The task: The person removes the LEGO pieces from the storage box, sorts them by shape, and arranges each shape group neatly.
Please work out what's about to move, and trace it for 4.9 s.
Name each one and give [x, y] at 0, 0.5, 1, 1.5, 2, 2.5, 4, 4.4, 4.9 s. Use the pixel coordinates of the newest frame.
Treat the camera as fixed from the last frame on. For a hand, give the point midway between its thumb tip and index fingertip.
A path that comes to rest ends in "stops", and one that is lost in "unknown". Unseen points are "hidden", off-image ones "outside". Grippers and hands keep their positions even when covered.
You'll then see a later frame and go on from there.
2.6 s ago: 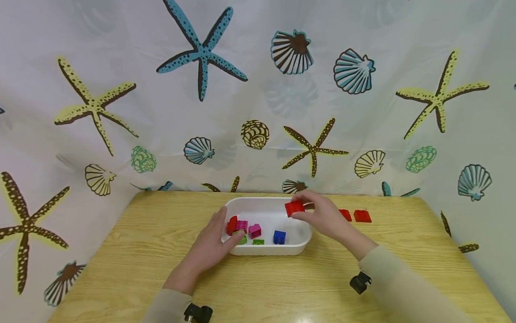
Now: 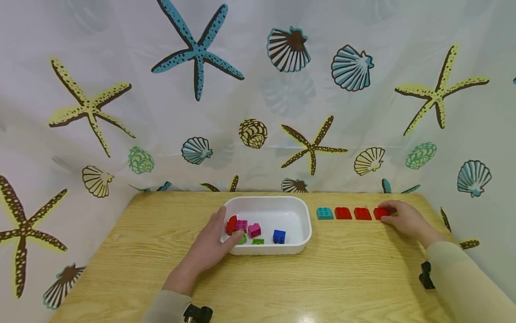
right hand: [354, 208] [348, 196] [309, 192] [262, 200] [232, 208] [224, 210] [220, 219] [223, 219] [227, 212]

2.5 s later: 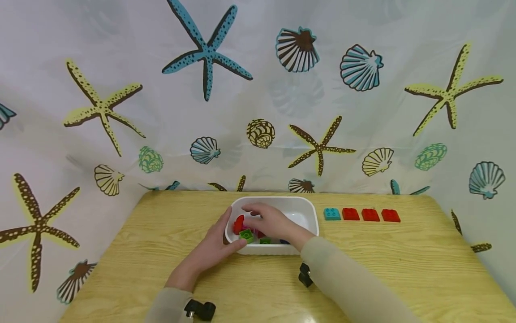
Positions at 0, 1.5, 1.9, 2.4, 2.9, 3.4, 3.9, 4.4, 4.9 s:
red sloped LEGO brick: [238, 224] [241, 223] [242, 225] [246, 221] [265, 209] [291, 203] [325, 198] [372, 202] [402, 206]
right hand: [231, 209] [227, 218] [230, 218] [235, 211] [250, 201] [275, 198] [307, 194] [347, 197] [375, 202]

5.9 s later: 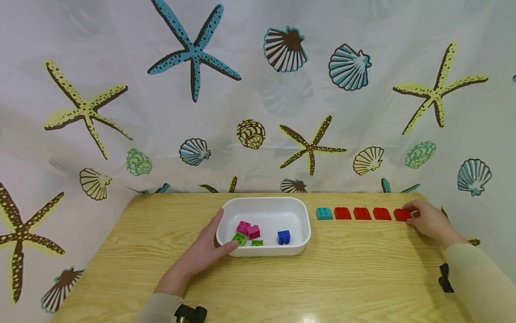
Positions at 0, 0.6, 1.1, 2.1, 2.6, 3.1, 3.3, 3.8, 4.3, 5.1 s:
dark blue square LEGO brick: [284, 237] [284, 237] [284, 237] [284, 237] [284, 237] [283, 237] [282, 235] [278, 227] [278, 225] [282, 215]
right hand: [378, 209] [378, 210] [367, 194] [281, 216] [269, 223] [266, 228] [265, 227] [263, 217] [262, 221] [266, 211]

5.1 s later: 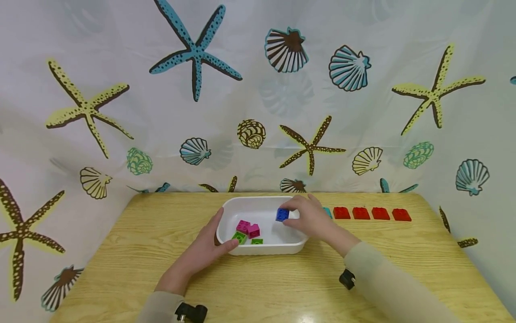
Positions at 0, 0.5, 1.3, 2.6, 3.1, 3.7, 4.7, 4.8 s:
dark blue square LEGO brick: [282, 214] [307, 208] [329, 222] [325, 232] stops
right hand: [266, 210] [290, 203] [309, 216] [304, 224] [304, 214] [263, 209] [234, 232] [234, 233]

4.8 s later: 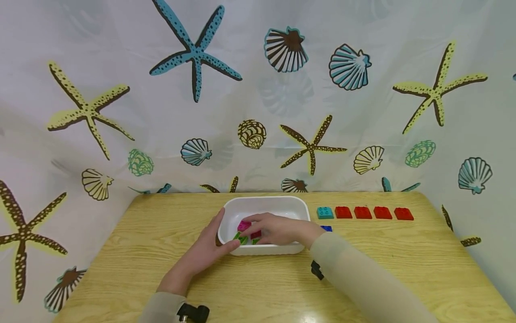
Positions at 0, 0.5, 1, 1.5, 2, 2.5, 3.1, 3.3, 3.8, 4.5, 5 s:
pink square LEGO brick: [256, 234] [258, 226] [260, 217] [260, 217] [259, 219] [260, 219] [263, 210] [269, 211] [301, 209] [342, 214] [349, 225]
green square LEGO brick: [242, 238] [243, 232] [246, 228] stops
green square LEGO brick: [256, 240] [259, 235] [261, 230] stops
right hand: [236, 233] [240, 222] [247, 209] [246, 208] [245, 211] [246, 213] [248, 206] [253, 207] [281, 206] [318, 210] [324, 221]

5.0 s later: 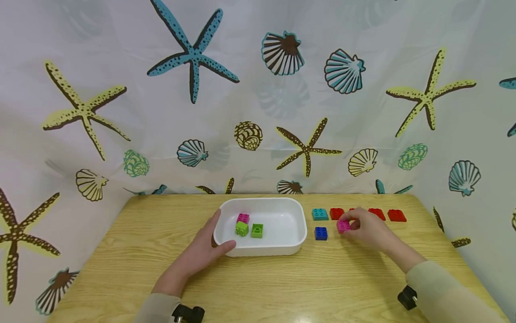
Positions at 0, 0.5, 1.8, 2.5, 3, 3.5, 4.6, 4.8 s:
right hand: [319, 222] [319, 226] [306, 209] [259, 211] [242, 217] [238, 219] [239, 225] [239, 225]

